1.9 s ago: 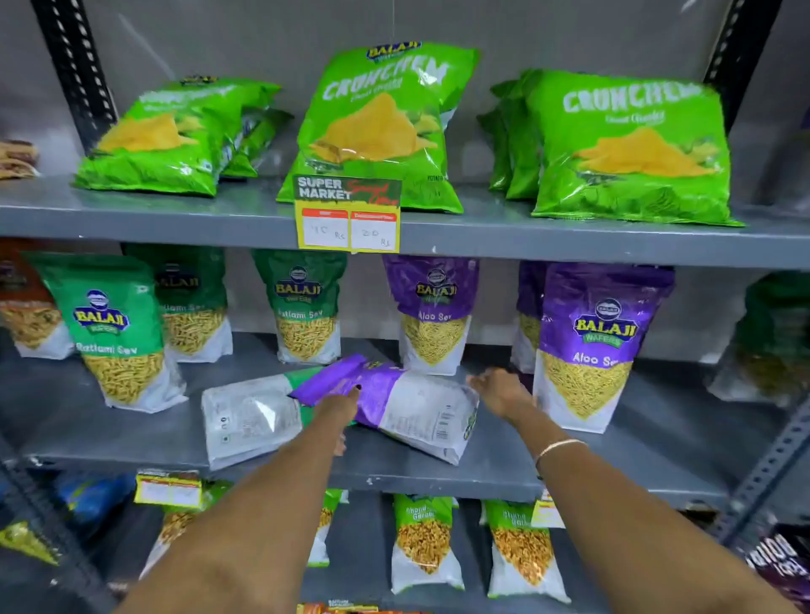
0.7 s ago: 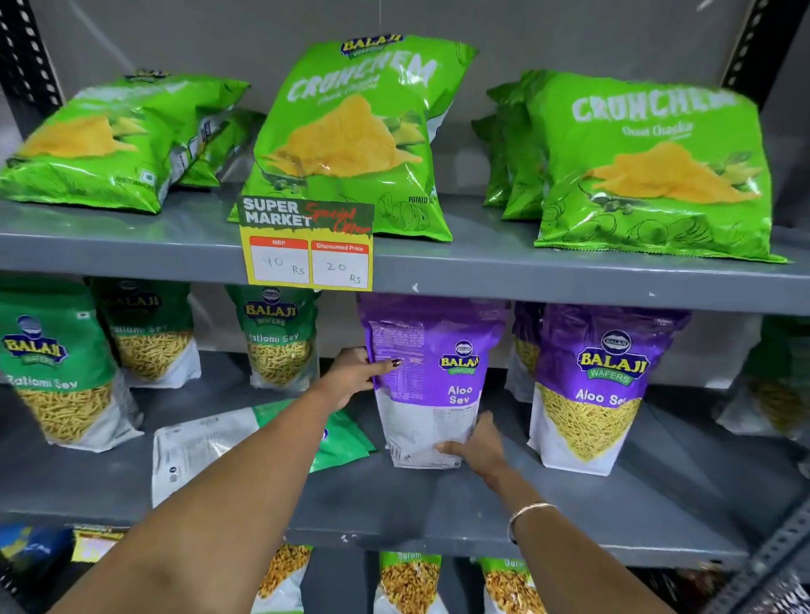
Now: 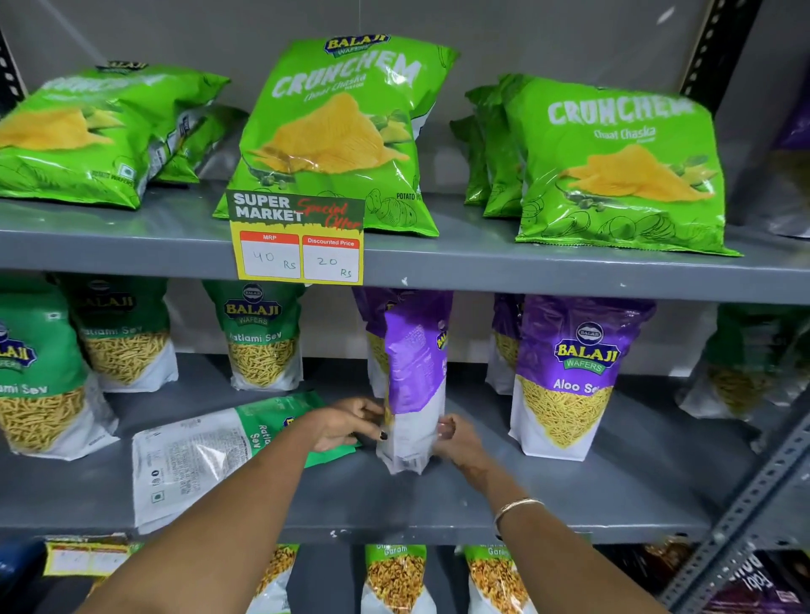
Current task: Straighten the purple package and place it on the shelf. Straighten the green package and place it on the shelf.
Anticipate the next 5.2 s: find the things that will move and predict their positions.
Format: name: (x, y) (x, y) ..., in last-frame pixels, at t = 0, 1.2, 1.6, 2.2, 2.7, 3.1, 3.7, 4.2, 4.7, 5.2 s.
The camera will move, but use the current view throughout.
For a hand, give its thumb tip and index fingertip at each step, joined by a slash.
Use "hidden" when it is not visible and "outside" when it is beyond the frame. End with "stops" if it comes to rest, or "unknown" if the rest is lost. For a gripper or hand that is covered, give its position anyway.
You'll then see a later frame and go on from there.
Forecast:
green Ratlami Sev pouch: (228, 453) (228, 453) (228, 453) (235, 457) (217, 451) (229, 376) (224, 373) (205, 376) (215, 383) (226, 380)
left hand: (385, 441)/(389, 415) (393, 423)/(379, 398) (375, 424)/(356, 402) (204, 419)/(207, 425) (183, 449)/(174, 442) (196, 427)/(210, 393) (204, 436)/(197, 400) (181, 436)/(194, 415) (191, 416)/(205, 393) (197, 430)/(206, 389)
right hand: (418, 456)/(427, 429) (439, 440)/(437, 406) (430, 443)/(432, 424) (317, 460)/(324, 476) (253, 419)/(251, 429) (243, 368)/(255, 352) (231, 436)/(266, 431) (205, 448)/(256, 424) (181, 453)/(239, 415) (229, 437)/(272, 392)

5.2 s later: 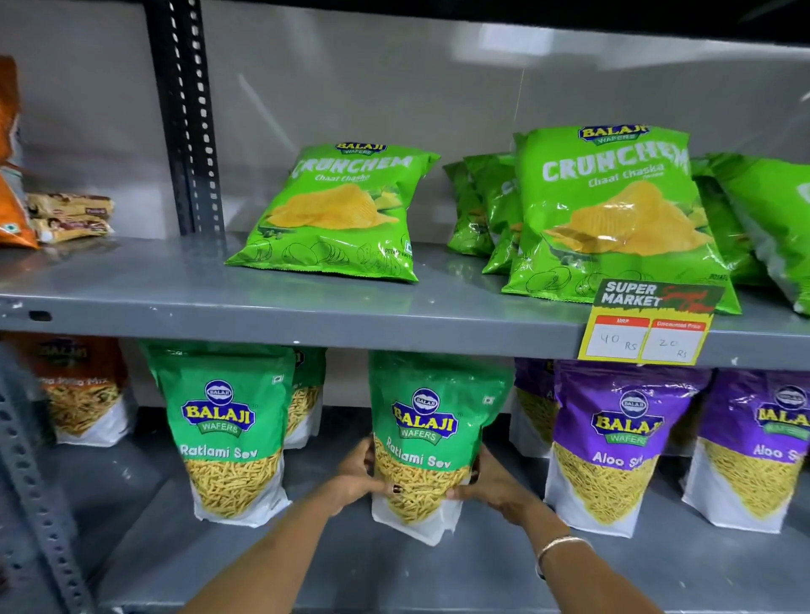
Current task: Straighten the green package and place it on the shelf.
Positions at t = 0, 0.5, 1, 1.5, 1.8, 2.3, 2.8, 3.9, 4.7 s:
green Ratlami Sev pouch: (428, 443) (432, 438) (432, 432) (432, 432) (432, 432) (432, 432) (432, 432) (435, 465) (436, 479)
green Ratlami Sev pouch: (225, 433) (225, 433) (225, 433) (228, 430) (214, 446) (209, 479) stops
left hand: (398, 497)/(382, 449) (412, 488)/(393, 449) (283, 515)/(256, 518) (204, 505)/(197, 475) (197, 523)/(185, 500) (177, 563)/(169, 533) outside (407, 557)/(383, 535) (408, 574)/(382, 542)
right hand: (441, 506)/(448, 453) (444, 491)/(451, 450) (388, 546)/(411, 544) (204, 512)/(240, 470) (157, 532)/(235, 479) (197, 566)/(242, 506) (309, 551)/(351, 531) (447, 554)/(467, 509) (448, 576)/(468, 524)

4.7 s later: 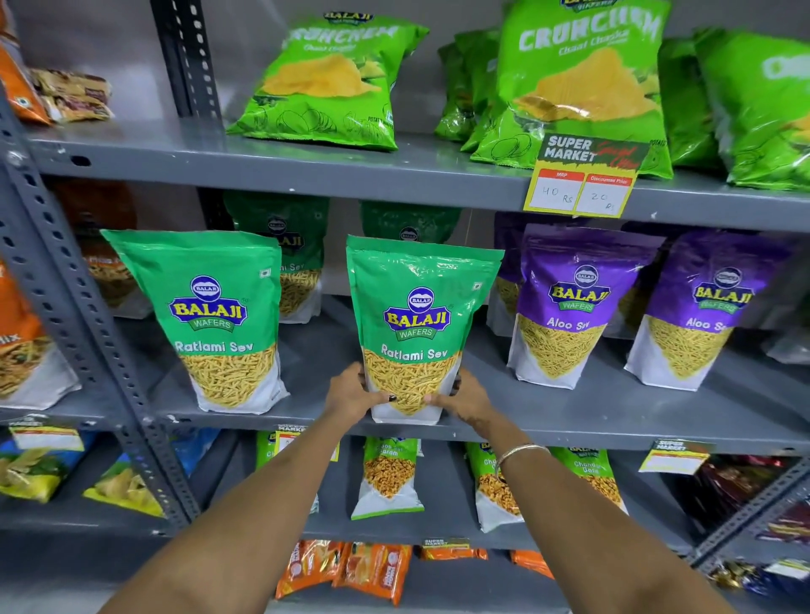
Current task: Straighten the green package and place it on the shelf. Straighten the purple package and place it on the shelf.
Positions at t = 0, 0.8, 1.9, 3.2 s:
purple Aloo Sev pouch: (570, 308) (570, 308) (590, 345) (583, 344)
purple Aloo Sev pouch: (702, 310) (702, 310) (702, 310) (704, 329)
left hand: (389, 397)/(371, 379) (551, 359)/(506, 323) (592, 400)/(535, 383) (722, 379)/(676, 355)
right hand: (420, 399)/(440, 371) (580, 366)/(609, 346) (602, 406)/(602, 385) (725, 381)/(729, 361)

